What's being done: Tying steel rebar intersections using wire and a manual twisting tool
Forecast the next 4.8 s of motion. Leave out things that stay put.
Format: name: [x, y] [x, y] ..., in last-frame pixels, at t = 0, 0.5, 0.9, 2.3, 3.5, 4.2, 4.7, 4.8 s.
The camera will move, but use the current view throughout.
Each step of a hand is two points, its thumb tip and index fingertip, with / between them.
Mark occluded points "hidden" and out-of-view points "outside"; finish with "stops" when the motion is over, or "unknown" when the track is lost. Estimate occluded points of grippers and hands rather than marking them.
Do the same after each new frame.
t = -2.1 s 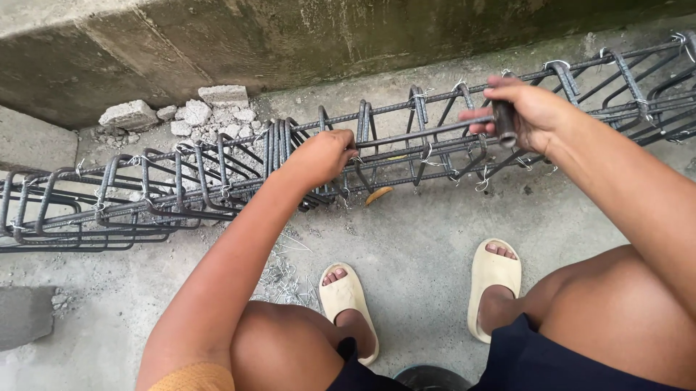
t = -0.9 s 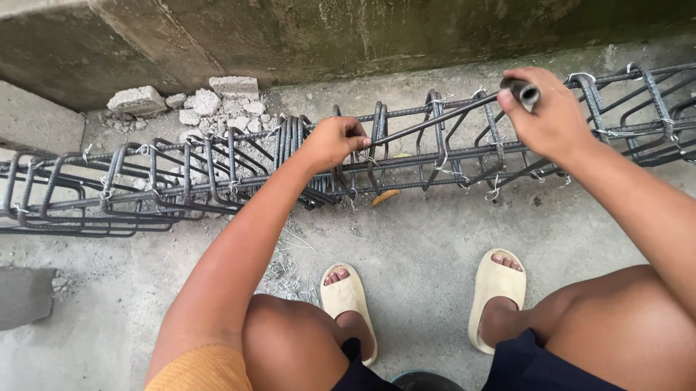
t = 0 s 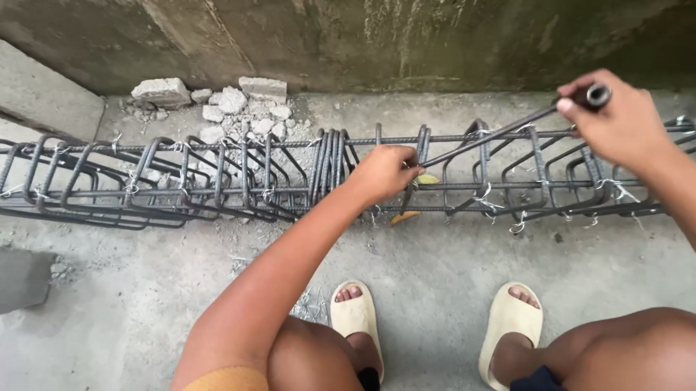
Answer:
T-handled steel wire twisting hook: [517, 125] [512, 136] [488, 103] [271, 160] [380, 273] [400, 286] [418, 288] [427, 283]
left hand: [419, 171]/[413, 169] [418, 171]/[417, 159] [422, 173]/[415, 148] [227, 162]/[196, 181] [410, 232]/[398, 257] [417, 234]/[415, 250] [418, 208]/[419, 226] [412, 198]/[418, 214]
right hand: [567, 107]/[574, 96] [568, 125]/[566, 113] [523, 79]/[520, 68] [273, 172]/[257, 151] [358, 336]/[347, 327] [378, 347]/[376, 316] [405, 351]/[400, 316] [419, 350]/[425, 301]

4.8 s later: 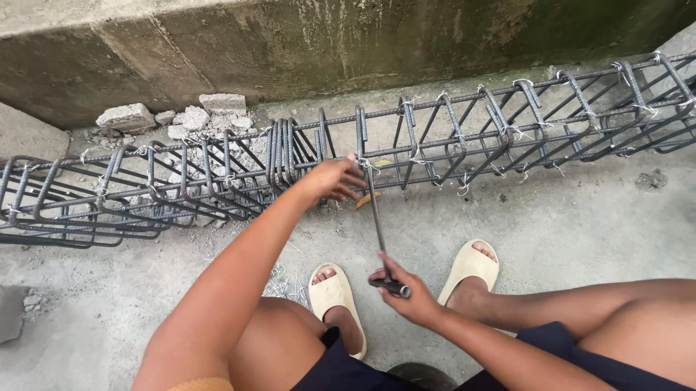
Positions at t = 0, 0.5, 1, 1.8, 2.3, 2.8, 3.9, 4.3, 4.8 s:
T-handled steel wire twisting hook: [380, 234] [436, 208] [463, 156] [440, 108] [410, 86] [393, 95] [477, 111] [420, 137] [413, 143]
twisted silver tie wire: [365, 164] [371, 157] [373, 155] [368, 154] [374, 161] [382, 166] [377, 162] stops
left hand: [353, 158]/[363, 175] [331, 165]/[321, 172] [317, 165]/[309, 170] [326, 161]/[326, 163] [325, 153]/[326, 156] [349, 161]/[346, 170] [382, 176]/[367, 189] [377, 174]/[367, 187] [377, 173]/[367, 186]
right hand: [380, 293]/[380, 248] [465, 249]/[465, 214] [515, 166]/[507, 141] [490, 87]/[489, 66] [439, 50]/[429, 37] [406, 58]/[396, 52] [514, 107]/[515, 111] [463, 170]/[450, 159] [448, 173]/[455, 183]

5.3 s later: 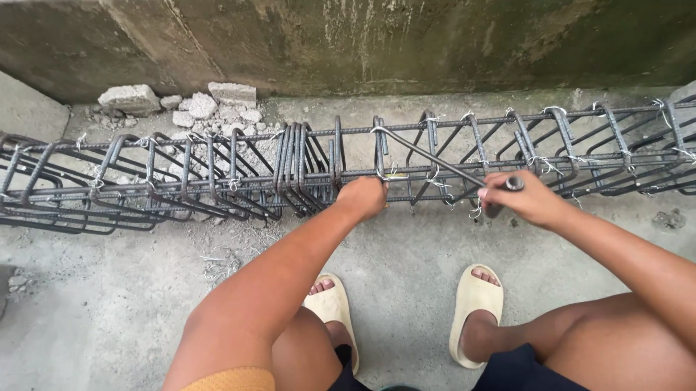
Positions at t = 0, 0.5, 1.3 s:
T-handled steel wire twisting hook: [440, 162] [446, 144] [450, 164]
right hand: [481, 200]/[488, 214] [485, 191]/[495, 207] [488, 214]/[498, 208]

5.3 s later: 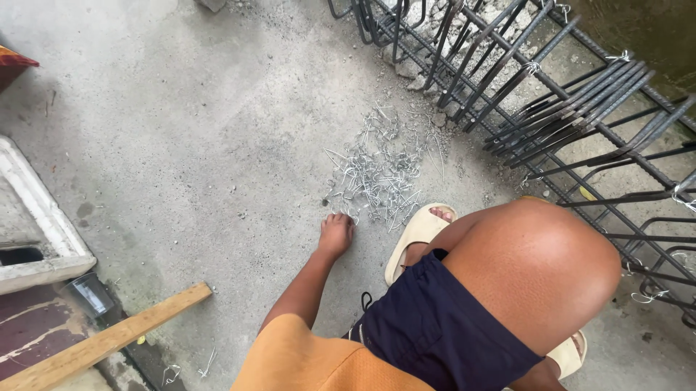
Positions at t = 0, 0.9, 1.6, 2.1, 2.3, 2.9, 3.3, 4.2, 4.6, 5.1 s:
bent silver tie wire: [350, 218] [348, 207] outside outside outside outside outside outside outside [647, 75]
left hand: [352, 226]/[350, 224] [344, 203]/[349, 204] outside outside outside outside outside outside outside [635, 73]/[622, 70]

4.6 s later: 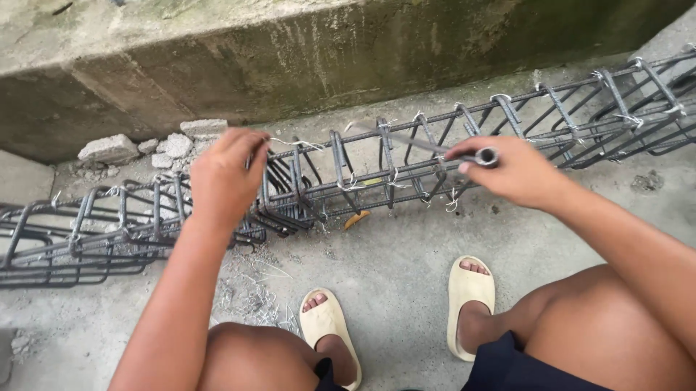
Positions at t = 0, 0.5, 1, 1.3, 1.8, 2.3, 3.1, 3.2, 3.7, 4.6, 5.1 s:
T-handled steel wire twisting hook: [424, 144] [338, 183] [327, 191] [326, 190] [230, 203] [151, 211] [262, 175] [275, 187] [292, 191] [289, 183] [242, 179]
bent silver tie wire: [291, 142] [237, 172] [181, 222] hidden hidden hidden hidden hidden hidden hidden hidden
left hand: [266, 146]/[266, 139] [229, 181]/[226, 181] [183, 226]/[181, 228] [199, 239]/[196, 242] [196, 240]/[190, 241] [218, 234]/[213, 243] [258, 235]/[259, 231] [261, 232]/[263, 226] [256, 226]/[262, 236] [264, 222]/[268, 229] [269, 220]/[275, 220]
right hand: [462, 173]/[450, 157] [393, 201]/[368, 189] [378, 197]/[354, 191] [379, 192]/[349, 186] [278, 202]/[247, 192] [177, 196]/[188, 193] [303, 162]/[278, 159] [322, 180]/[294, 173] [346, 199]/[317, 188] [324, 206]/[308, 186] [285, 179]/[286, 179]

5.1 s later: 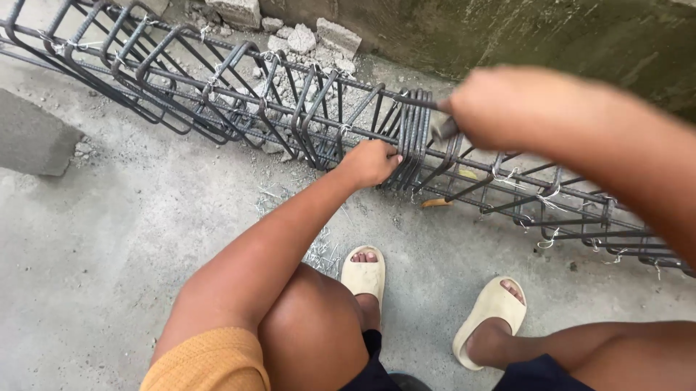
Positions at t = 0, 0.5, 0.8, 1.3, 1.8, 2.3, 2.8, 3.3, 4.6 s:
T-handled steel wire twisting hook: [430, 106] [316, 44] [254, 10] [244, 88] [432, 36] [620, 129] [678, 197] [668, 197] [471, 149]
bunch of steel rebar stirrups: [413, 136] [411, 133] [413, 104] [410, 129] [411, 138] [405, 143] [404, 140] [399, 141] [414, 143]
left hand: [396, 159]/[395, 161] [396, 161]/[391, 166] [393, 159]/[387, 165] [397, 160]/[386, 171] [401, 157]/[389, 167] [380, 154]/[360, 166] [428, 178]/[421, 182] [408, 172]/[401, 178] [414, 187]/[402, 192]

